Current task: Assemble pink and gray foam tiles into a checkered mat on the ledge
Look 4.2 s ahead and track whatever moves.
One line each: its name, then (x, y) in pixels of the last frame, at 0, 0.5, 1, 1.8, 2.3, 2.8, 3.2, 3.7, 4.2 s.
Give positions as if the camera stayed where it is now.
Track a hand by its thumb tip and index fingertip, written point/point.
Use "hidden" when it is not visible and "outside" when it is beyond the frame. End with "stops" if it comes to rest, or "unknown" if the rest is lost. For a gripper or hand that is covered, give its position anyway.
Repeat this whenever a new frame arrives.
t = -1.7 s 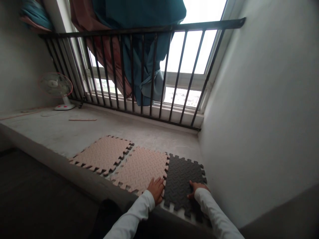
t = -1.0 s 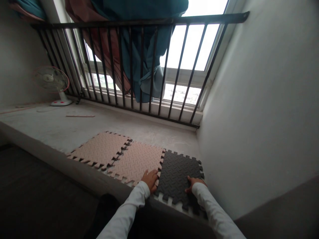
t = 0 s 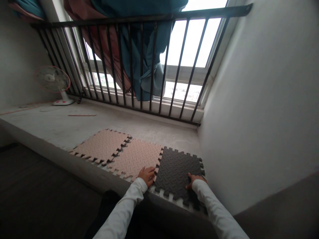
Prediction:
left hand: (152, 179)/(155, 177) (152, 178)/(156, 174) (153, 177)/(156, 174) (153, 178)/(155, 176) (154, 178)/(155, 174) (153, 178)/(155, 170) (154, 178)/(157, 171) (158, 163)/(161, 160) (160, 159)/(163, 156)

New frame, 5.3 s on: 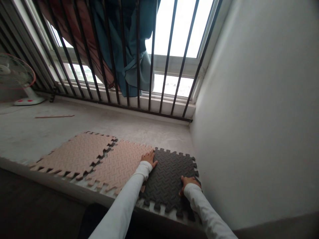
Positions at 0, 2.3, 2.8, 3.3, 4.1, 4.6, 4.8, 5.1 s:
pink foam tile: (76, 154) (155, 179) (149, 208) (151, 194) (165, 170) (172, 149) (173, 145) (173, 143)
left hand: (157, 161)/(156, 154) outside unknown
right hand: (180, 198)/(181, 177) (190, 203)/(193, 188) (180, 231)/(178, 213) (147, 228)/(145, 208) (163, 192)/(167, 179) (173, 161)/(175, 155) (173, 156)/(175, 151) unknown

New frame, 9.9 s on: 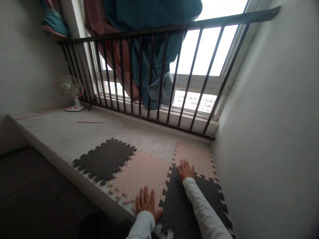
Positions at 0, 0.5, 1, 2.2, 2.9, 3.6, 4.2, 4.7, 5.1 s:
dark gray foam tile: (105, 160) (105, 160) hidden (160, 145) stops
left hand: (160, 207)/(152, 190) (128, 185)/(133, 183) unknown
right hand: (179, 167)/(182, 161) (192, 176)/(196, 171) stops

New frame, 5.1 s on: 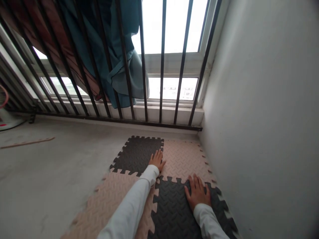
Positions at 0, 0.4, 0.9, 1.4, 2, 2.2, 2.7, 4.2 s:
left hand: (163, 162)/(160, 153) (167, 157)/(165, 149) (169, 151)/(165, 145) (169, 152)/(166, 145) (170, 204)/(163, 184) outside/(158, 216) outside outside
right hand: (185, 187)/(188, 176) (185, 187)/(188, 176) (185, 188)/(188, 177) (185, 188)/(188, 177) (185, 186)/(188, 176) (185, 186)/(189, 175) outside/(185, 228) outside

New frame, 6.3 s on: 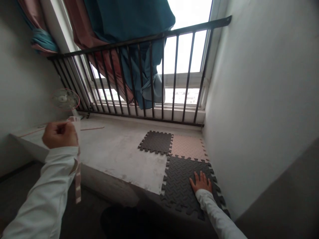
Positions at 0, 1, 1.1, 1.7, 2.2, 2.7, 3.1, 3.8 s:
pink foam tile: (77, 159) (158, 141) (157, 141) (157, 139) (148, 123) (121, 165) (123, 165) (128, 165)
dark gray foam tile: (157, 142) (157, 142) (157, 142) (158, 139) (153, 124) (143, 160) (144, 161) (141, 168)
left hand: (71, 124)/(72, 120) (169, 154)/(169, 153) (169, 153)/(169, 152) (169, 148)/(167, 146) (141, 121)/(139, 121) (121, 192)/(125, 184) stops

